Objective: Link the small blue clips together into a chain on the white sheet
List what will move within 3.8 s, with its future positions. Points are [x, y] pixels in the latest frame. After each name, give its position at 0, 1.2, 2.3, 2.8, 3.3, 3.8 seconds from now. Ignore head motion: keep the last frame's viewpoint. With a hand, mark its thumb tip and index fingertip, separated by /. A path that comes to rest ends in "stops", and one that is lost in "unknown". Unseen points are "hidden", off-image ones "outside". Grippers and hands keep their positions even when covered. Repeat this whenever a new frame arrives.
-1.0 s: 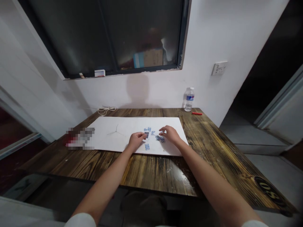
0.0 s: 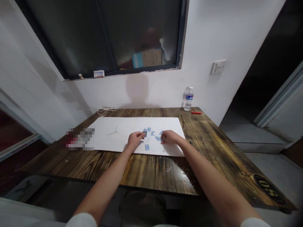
small blue clip: [163, 138] [150, 135] [149, 136] [148, 135] hidden hidden
right hand: [163, 144]/[162, 139] [150, 135]/[151, 132] [148, 136]/[150, 136] [149, 135]/[150, 135] [147, 153]/[147, 146] [147, 154]/[149, 152]

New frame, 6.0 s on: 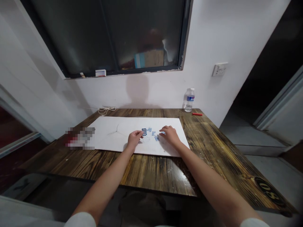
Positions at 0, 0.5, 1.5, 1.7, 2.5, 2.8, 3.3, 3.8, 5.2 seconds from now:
chain of blue clips: [144, 132] [145, 132] [145, 132] [145, 133] [145, 132] [145, 132] [146, 133] [149, 136] [145, 132]
left hand: [144, 132]/[143, 133] [145, 132]/[143, 134] [144, 132]/[143, 133] [145, 132]/[144, 134] [145, 132]/[144, 134] [145, 132]/[143, 134] [146, 133]/[145, 135] [150, 136]/[149, 138] [146, 132]/[144, 133]

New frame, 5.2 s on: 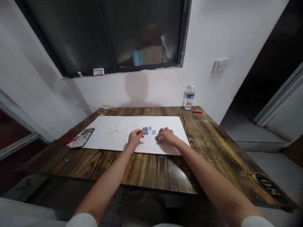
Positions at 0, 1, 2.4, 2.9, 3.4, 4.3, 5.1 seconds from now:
chain of blue clips: [145, 131] [145, 130] [148, 133] [150, 134] [150, 136] [148, 132] [147, 132]
small blue clip: [157, 138] [157, 138] [151, 133] [151, 134] [151, 136] hidden hidden
left hand: [146, 131]/[144, 132] [146, 131]/[144, 132] [149, 133]/[147, 135] [151, 136]/[149, 137] [151, 136]/[149, 138] [147, 133]/[145, 134] [148, 133]/[146, 134]
right hand: [157, 143]/[156, 138] [158, 141]/[157, 140] [152, 132]/[153, 133] [151, 133]/[153, 134] [151, 135]/[155, 134] [167, 142]/[164, 138] [167, 142]/[165, 139]

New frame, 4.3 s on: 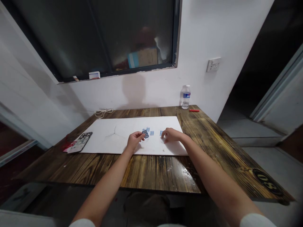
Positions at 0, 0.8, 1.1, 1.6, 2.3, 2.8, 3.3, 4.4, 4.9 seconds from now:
chain of blue clips: [145, 134] [145, 134] [145, 134] [145, 134] [148, 138] [149, 140] [146, 134] stops
small blue clip: [161, 134] [162, 133] [161, 134] [153, 135] [150, 137] [150, 140] hidden hidden hidden
left hand: [145, 134]/[143, 135] [145, 134]/[144, 136] [145, 134]/[143, 135] [146, 134]/[144, 136] [149, 138]/[147, 140] [150, 140]/[148, 142] [146, 135]/[144, 136] stops
right hand: [166, 143]/[163, 138] [166, 143]/[163, 139] [162, 140]/[162, 137] [153, 137]/[152, 136] [150, 137]/[151, 134] [149, 140]/[152, 138] [158, 135]/[161, 135] [156, 140]/[154, 139] [151, 140]/[149, 138]

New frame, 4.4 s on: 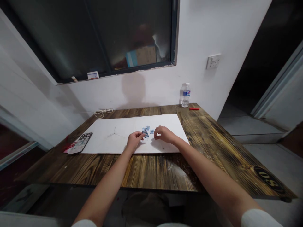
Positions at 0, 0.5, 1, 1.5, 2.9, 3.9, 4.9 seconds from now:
small blue clip: [155, 135] [150, 135] [149, 136] [149, 138] hidden hidden hidden
left hand: [146, 134]/[144, 135] [147, 135]/[145, 136] [149, 137]/[146, 138] [150, 140]/[149, 141] [147, 135]/[145, 136] stops
right hand: [156, 139]/[154, 138] [151, 139]/[149, 137] [150, 136]/[150, 133] [149, 140]/[150, 136] [162, 135]/[160, 129] [162, 134]/[159, 133] [164, 134]/[163, 134]

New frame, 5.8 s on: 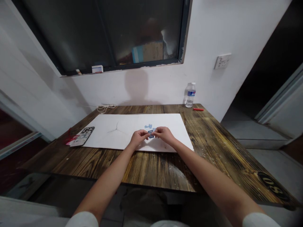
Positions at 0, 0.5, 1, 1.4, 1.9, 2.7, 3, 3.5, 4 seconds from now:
small blue clip: hidden hidden [165, 130] [164, 130] [165, 129] [152, 132] [151, 134] hidden hidden
right hand: [151, 133]/[155, 136] [163, 122]/[163, 125] [167, 131]/[165, 126] [167, 132]/[165, 130] [169, 129]/[165, 128] [151, 132]/[154, 134] [151, 134]/[156, 136] [166, 129]/[165, 125] [166, 132]/[163, 130]

